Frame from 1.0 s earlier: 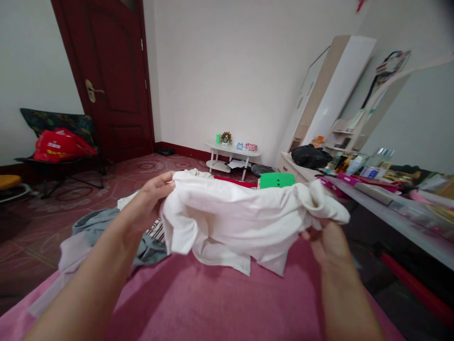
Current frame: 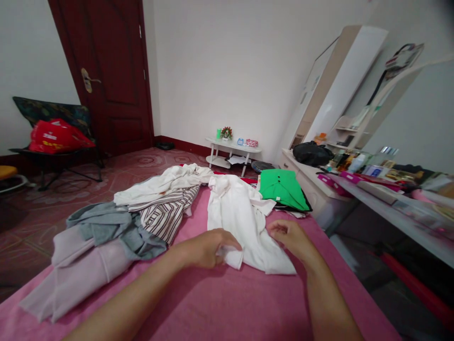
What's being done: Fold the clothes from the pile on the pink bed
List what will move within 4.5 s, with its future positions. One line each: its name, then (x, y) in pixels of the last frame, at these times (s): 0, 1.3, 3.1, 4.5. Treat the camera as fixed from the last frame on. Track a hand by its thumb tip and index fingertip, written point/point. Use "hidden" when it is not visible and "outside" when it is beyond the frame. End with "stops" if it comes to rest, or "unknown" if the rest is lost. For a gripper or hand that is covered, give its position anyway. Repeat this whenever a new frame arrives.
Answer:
white T-shirt with blue lettering: (240, 223) (242, 267) (249, 251) (237, 244)

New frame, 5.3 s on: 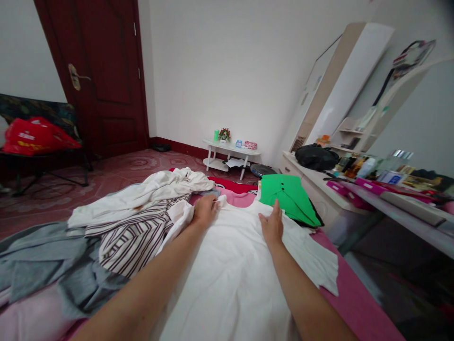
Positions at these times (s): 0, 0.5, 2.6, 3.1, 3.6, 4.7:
white T-shirt with blue lettering: (234, 265) (236, 253) hidden (238, 321) (245, 286) (221, 293)
left hand: (219, 203)/(218, 202) (215, 180)/(214, 180) unknown
right hand: (264, 213)/(273, 201) (270, 195)/(270, 192) unknown

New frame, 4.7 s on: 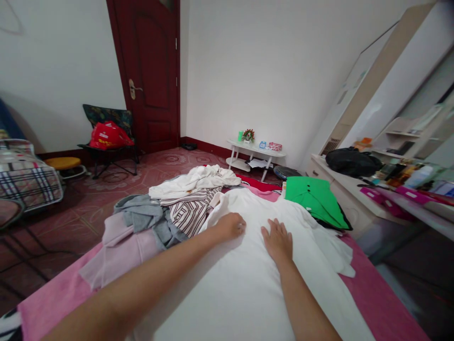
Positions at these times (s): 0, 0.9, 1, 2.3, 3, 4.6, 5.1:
white T-shirt with blue lettering: (248, 265) (257, 268) (257, 269) (270, 262) (274, 260) (268, 247) (272, 252)
left hand: (245, 228)/(244, 224) (255, 227)/(273, 211) (249, 245)/(270, 223) outside (263, 239)/(262, 226) stops
right hand: (265, 228)/(270, 221) (290, 222)/(282, 219) (290, 222)/(283, 219) (277, 214)/(284, 209) (284, 214)/(284, 205) (255, 185)/(256, 185) (264, 215)/(264, 203)

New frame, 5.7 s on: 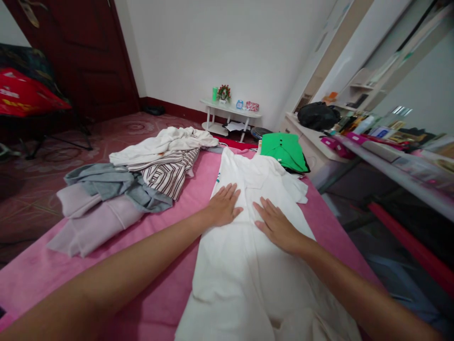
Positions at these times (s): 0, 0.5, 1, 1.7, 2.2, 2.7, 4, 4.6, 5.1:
white T-shirt with blue lettering: (250, 232) (260, 237) (266, 219) (266, 219) (252, 201) (238, 196) (244, 214) (242, 201) (247, 195)
left hand: (242, 208)/(239, 191) (227, 228)/(240, 218) (250, 218)/(246, 220) (253, 198)/(252, 198) (257, 229)/(264, 216) (263, 225)/(266, 224) (235, 184)/(236, 186) (238, 170)/(236, 163) (236, 172)/(238, 158)
right hand: (257, 222)/(254, 205) (214, 336)/(222, 336) (298, 285)/(293, 271) (287, 226)/(281, 214) (301, 179)/(301, 181) (253, 155)/(253, 151) (253, 289)/(252, 295) (250, 215)/(246, 216) (267, 162)/(267, 156)

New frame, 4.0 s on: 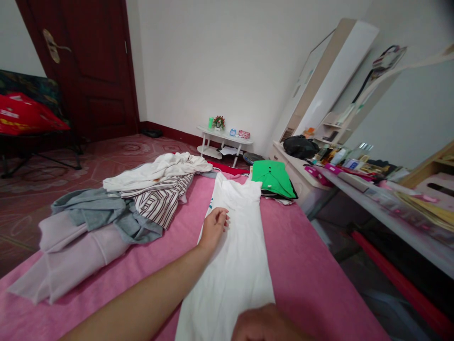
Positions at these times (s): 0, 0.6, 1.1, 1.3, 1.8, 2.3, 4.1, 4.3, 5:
white T-shirt with blue lettering: (234, 246) (234, 229) (238, 222) (237, 220) (234, 228) (232, 251) (238, 233) (238, 234) (234, 244)
left hand: (227, 212)/(228, 213) (230, 196)/(228, 188) (228, 197)/(230, 184) (227, 196)/(230, 182) (227, 194)/(229, 181) (229, 210)/(228, 193) (217, 225)/(216, 215) (209, 274)/(218, 254) (226, 213)/(223, 202)
right hand: (243, 335)/outside (242, 244)/(237, 245) (257, 188)/(257, 183) unknown

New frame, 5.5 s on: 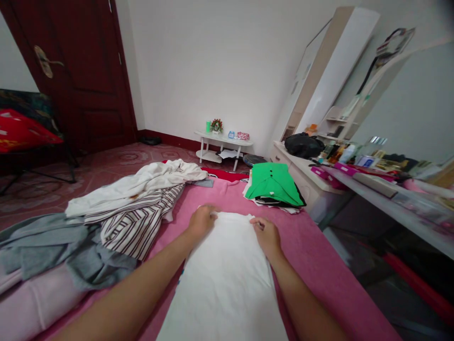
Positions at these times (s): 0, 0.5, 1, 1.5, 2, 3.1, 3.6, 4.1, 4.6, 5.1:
white T-shirt with blue lettering: (227, 270) (227, 262) (230, 223) (227, 237) (226, 238) (240, 240) (283, 155) (273, 179) (271, 181) (272, 185)
left hand: (217, 211)/(222, 206) (218, 200)/(215, 198) (190, 234)/(205, 234) (230, 244)/(235, 226) (208, 228)/(203, 223) (224, 227)/(230, 229) (231, 233)/(237, 235) (231, 239)/(240, 241) (231, 242)/(240, 243) (227, 246)/(237, 244)

